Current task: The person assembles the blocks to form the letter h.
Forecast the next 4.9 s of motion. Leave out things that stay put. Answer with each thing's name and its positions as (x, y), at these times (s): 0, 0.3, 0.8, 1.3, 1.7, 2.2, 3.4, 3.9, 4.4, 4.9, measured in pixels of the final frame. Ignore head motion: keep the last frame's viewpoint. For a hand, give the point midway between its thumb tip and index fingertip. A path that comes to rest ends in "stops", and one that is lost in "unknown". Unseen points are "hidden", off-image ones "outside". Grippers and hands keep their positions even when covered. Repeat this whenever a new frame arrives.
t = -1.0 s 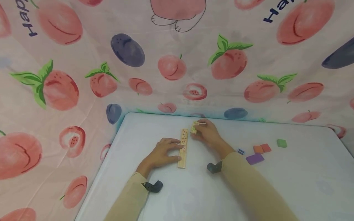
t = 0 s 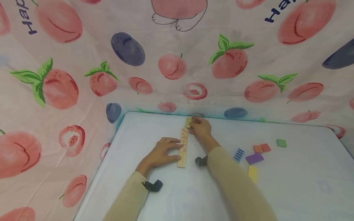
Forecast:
right hand: (191, 120) (191, 121) (190, 121) (190, 122) (189, 122) (189, 121) (190, 121) (193, 120) (203, 124) (239, 147)

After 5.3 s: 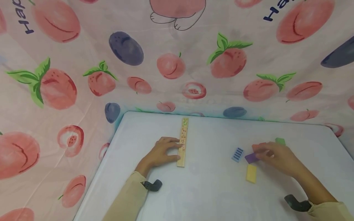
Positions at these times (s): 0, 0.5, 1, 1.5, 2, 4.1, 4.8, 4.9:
purple rectangular block: (253, 158) (253, 158) (254, 159) (256, 161) (255, 160) (215, 162) stops
right hand: (254, 152) (254, 156) (255, 158) (257, 161) (256, 161) (216, 162) stops

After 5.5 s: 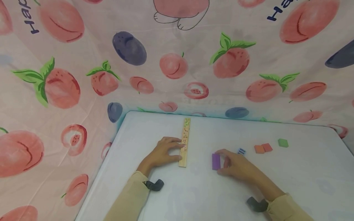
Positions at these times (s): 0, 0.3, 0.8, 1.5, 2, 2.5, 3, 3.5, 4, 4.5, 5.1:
blue striped block: (242, 152) (242, 152) (242, 152) (242, 152) (242, 152) (241, 153) (240, 154) (240, 154) (239, 155) (231, 150) (221, 145)
right hand: (216, 162) (216, 163) (217, 163) (217, 163) (218, 163) (231, 154) (240, 154) (241, 155) (240, 153) (233, 146) (223, 141)

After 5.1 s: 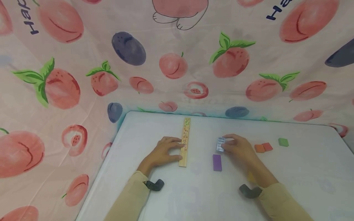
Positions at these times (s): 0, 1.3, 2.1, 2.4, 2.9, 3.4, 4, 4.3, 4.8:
right hand: (223, 141) (219, 143) (219, 144) (219, 145) (219, 145) (219, 144) (223, 142) (234, 143) (251, 153)

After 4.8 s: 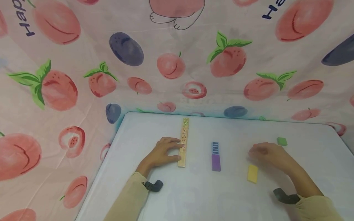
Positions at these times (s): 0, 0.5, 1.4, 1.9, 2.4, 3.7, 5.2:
yellow rectangular block: (253, 174) (253, 173) (248, 168) (248, 165) (240, 152) (201, 136) (194, 138)
right hand: (250, 153) (251, 169) (251, 168) (249, 166) (242, 151) (207, 133) (200, 137)

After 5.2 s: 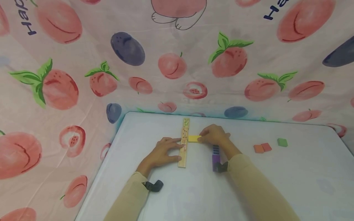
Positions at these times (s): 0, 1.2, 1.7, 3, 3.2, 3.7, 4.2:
right hand: (201, 138) (200, 137) (200, 137) (201, 135) (206, 132) (238, 131) (262, 143)

